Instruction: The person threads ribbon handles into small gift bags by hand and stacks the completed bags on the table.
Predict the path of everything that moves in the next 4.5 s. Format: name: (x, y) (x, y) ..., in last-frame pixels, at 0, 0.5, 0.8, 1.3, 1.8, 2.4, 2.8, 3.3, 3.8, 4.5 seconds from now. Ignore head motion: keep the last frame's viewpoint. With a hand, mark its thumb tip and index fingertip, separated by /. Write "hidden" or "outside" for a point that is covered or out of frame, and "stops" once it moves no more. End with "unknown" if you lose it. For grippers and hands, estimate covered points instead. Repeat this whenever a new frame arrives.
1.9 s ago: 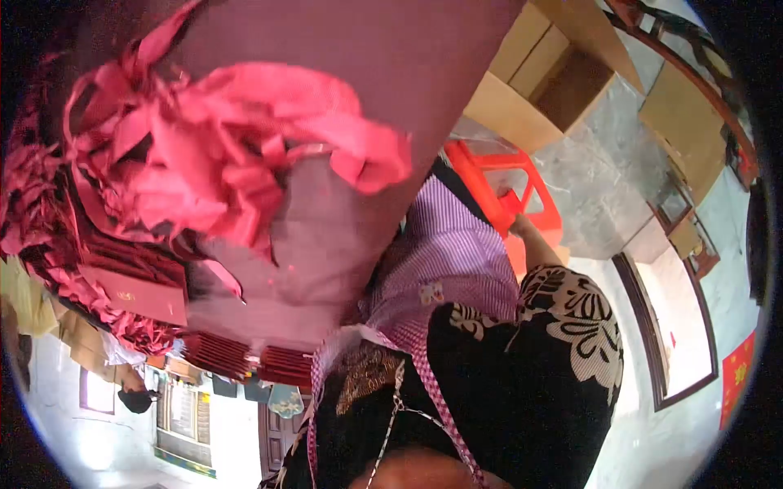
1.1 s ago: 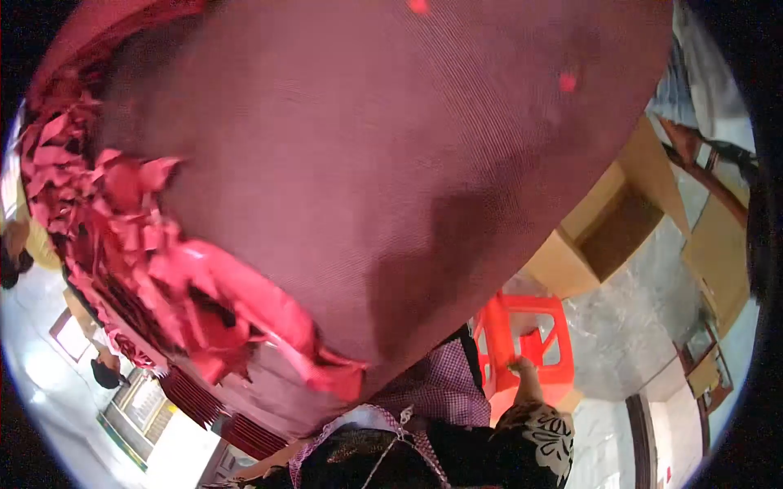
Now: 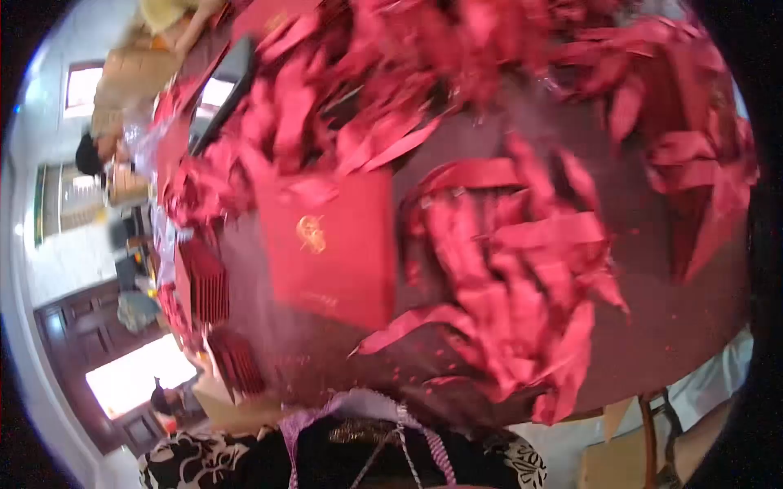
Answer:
red gift bag with gold logo: hidden hidden hidden (193, 362) (203, 304) (185, 337) (210, 350) (224, 335) (218, 359) hidden
stack of flat red gift bags: (232, 361) (232, 361) (232, 361) (232, 361) (232, 361) (232, 361) (232, 361) (232, 361) (251, 374) (224, 380)
left hand: (337, 373)/(338, 362) (351, 388)/(352, 377) (353, 398)/(352, 386) (190, 375)/(194, 368) (195, 308)/(189, 300) (168, 335)/(172, 335) (183, 354)/(188, 348) (211, 346)/(212, 334) (208, 360)/(192, 345) (257, 484)/(256, 475)

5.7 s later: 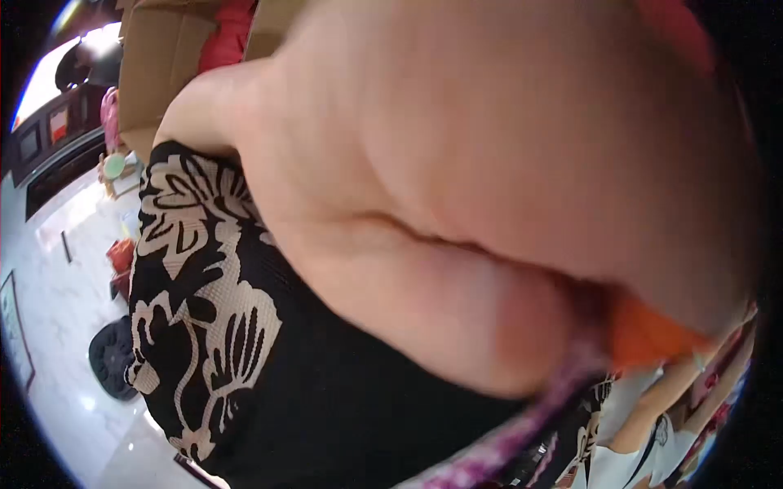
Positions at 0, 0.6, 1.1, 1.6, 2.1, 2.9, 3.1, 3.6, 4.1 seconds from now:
red ribbon handle: (738, 173) (738, 173) (738, 173) (738, 173) (738, 173) (738, 173) (738, 173) (734, 187) (730, 200)
left hand: (487, 371)/(506, 335) (513, 377)/(556, 338) (497, 271)/(562, 251) (477, 420)/(531, 387) (451, 450)/(488, 411) (572, 474)/(550, 405) unknown
right hand: (712, 132)/(715, 114) (688, 115)/(698, 101) (706, 244)/(700, 220) (648, 399)/(636, 382) (644, 410)/(635, 389) (639, 457)/(644, 433) (682, 437)/(695, 415) (710, 144)/(719, 135) (693, 110)/(692, 107)

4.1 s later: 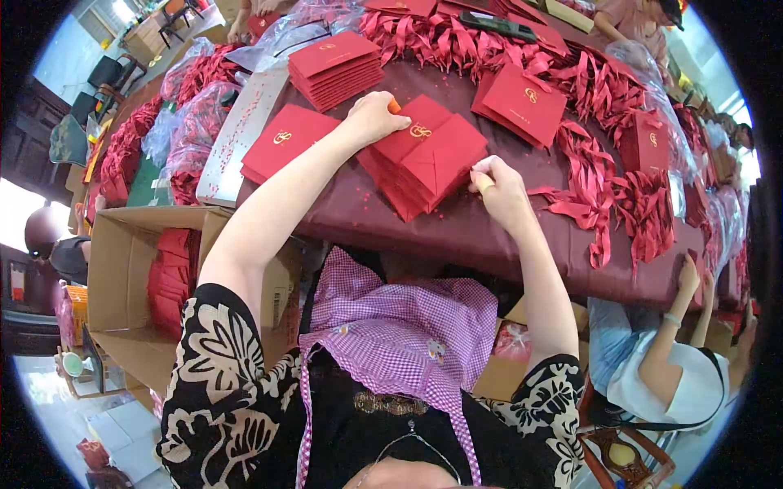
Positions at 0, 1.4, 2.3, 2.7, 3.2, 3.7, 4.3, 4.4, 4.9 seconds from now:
red gift bag with gold logo: (434, 144) (443, 182) (436, 183) (438, 195) (458, 191) (456, 200) (452, 200) stops
red ribbon handle: (541, 192) (526, 185) (523, 182) (533, 172) (541, 169) (476, 158) (439, 131) (437, 134) (482, 172)
left hand: (404, 122)/(390, 111) (427, 153)/(433, 132) (424, 155)/(433, 133) (426, 153)/(438, 132) (443, 152)/(452, 140) (447, 152)/(446, 145) (406, 113)/(413, 117) (391, 108)/(396, 107) (423, 167)/(412, 159)
right hand: (474, 174)/(475, 172) (457, 151)/(462, 148) (450, 141)/(456, 142) (451, 145)/(456, 143) (468, 151)/(470, 148) (482, 147)/(477, 129) (486, 149)/(482, 144) (491, 148)/(487, 143) (496, 151)/(495, 133)

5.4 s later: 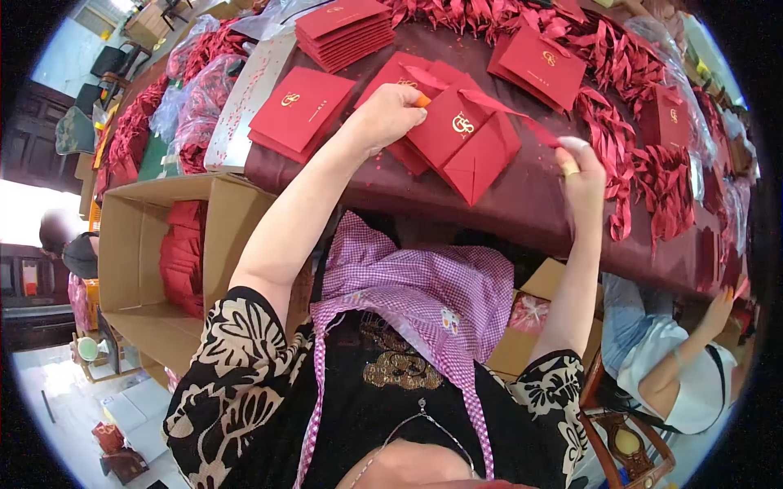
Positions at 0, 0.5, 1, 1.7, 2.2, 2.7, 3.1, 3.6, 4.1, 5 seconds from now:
red gift bag with gold logo: (465, 138) (466, 138) (455, 133) (453, 150) (451, 150) (447, 151) (472, 103) (483, 98) (483, 106) (469, 155)
red ribbon handle: (514, 115) (521, 113) (482, 101) (474, 105) (472, 107) (474, 103) (482, 98) (488, 96) (470, 95) (497, 107)
left hand: (423, 115)/(427, 113) (421, 121)/(435, 110) (426, 125)/(439, 110) (428, 128)/(440, 112) (429, 130)/(443, 115) (430, 130)/(443, 116) (435, 124)/(444, 115) (445, 126)/(456, 115) (454, 130)/(467, 119) (448, 140)/(464, 120)
right hand: (559, 152)/(561, 141) (545, 160)/(540, 140) (449, 138)/(455, 134) (450, 138)/(454, 135) (449, 140)/(454, 137) (448, 139)/(453, 137) (450, 134)/(457, 130) (460, 139)/(465, 137) (466, 140)/(473, 141) (474, 143)/(478, 144)

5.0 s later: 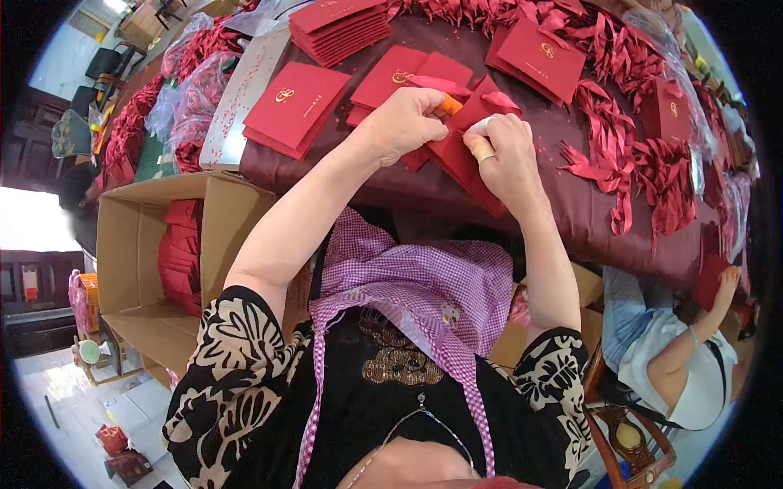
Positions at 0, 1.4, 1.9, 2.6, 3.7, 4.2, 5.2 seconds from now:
red gift bag with gold logo: (467, 149) (473, 154) (472, 161) (471, 167) (489, 147) (489, 160) (482, 232)
red ribbon handle: (495, 100) (502, 101) (499, 109) (506, 113) (501, 105) (454, 106) (450, 136)
left hand: (446, 134)/(462, 114) (447, 137)/(466, 118) (447, 141)/(467, 121) (454, 141)/(473, 124) (466, 147)/(472, 139) (470, 157)/(468, 150) (415, 95)/(424, 102)
right hand: (472, 137)/(476, 138) (484, 136)/(487, 137) (482, 141)/(485, 140) (476, 148)/(483, 148) (486, 154)/(495, 153) (480, 167)/(485, 162) (500, 189)/(510, 186)

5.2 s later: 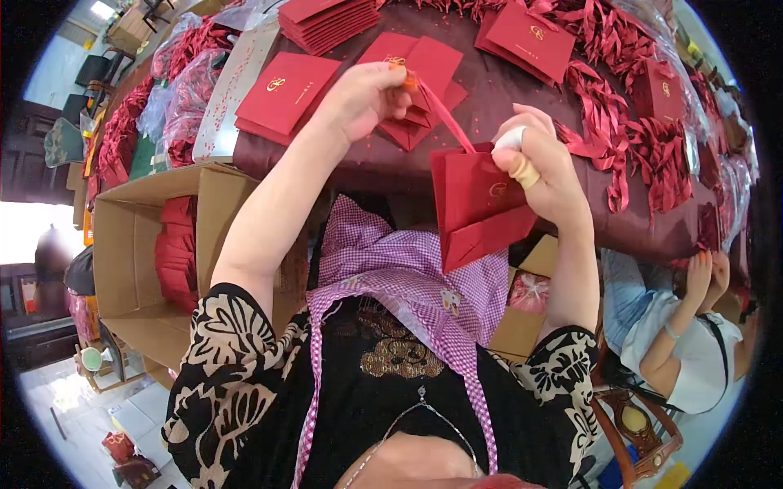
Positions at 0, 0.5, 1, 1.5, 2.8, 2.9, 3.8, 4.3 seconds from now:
red gift bag with gold logo: (480, 205) (453, 196) (453, 154) (456, 127) (441, 128) stops
red ribbon handle: (443, 115) (481, 147) (349, 181) (381, 158) (386, 168) stops
red ribbon handle: hidden hidden hidden (571, 135) (543, 110) stops
left hand: (407, 75)/(415, 82) (450, 150)/(470, 125) (416, 108)/(422, 97) (428, 96)/(432, 83) (434, 92)/(441, 81) (434, 94)/(441, 83) stops
right hand: (495, 161)/(505, 159) (488, 132)/(483, 138) (546, 141)/(546, 126) (564, 156)/(566, 150) (461, 98)/(462, 91) stops

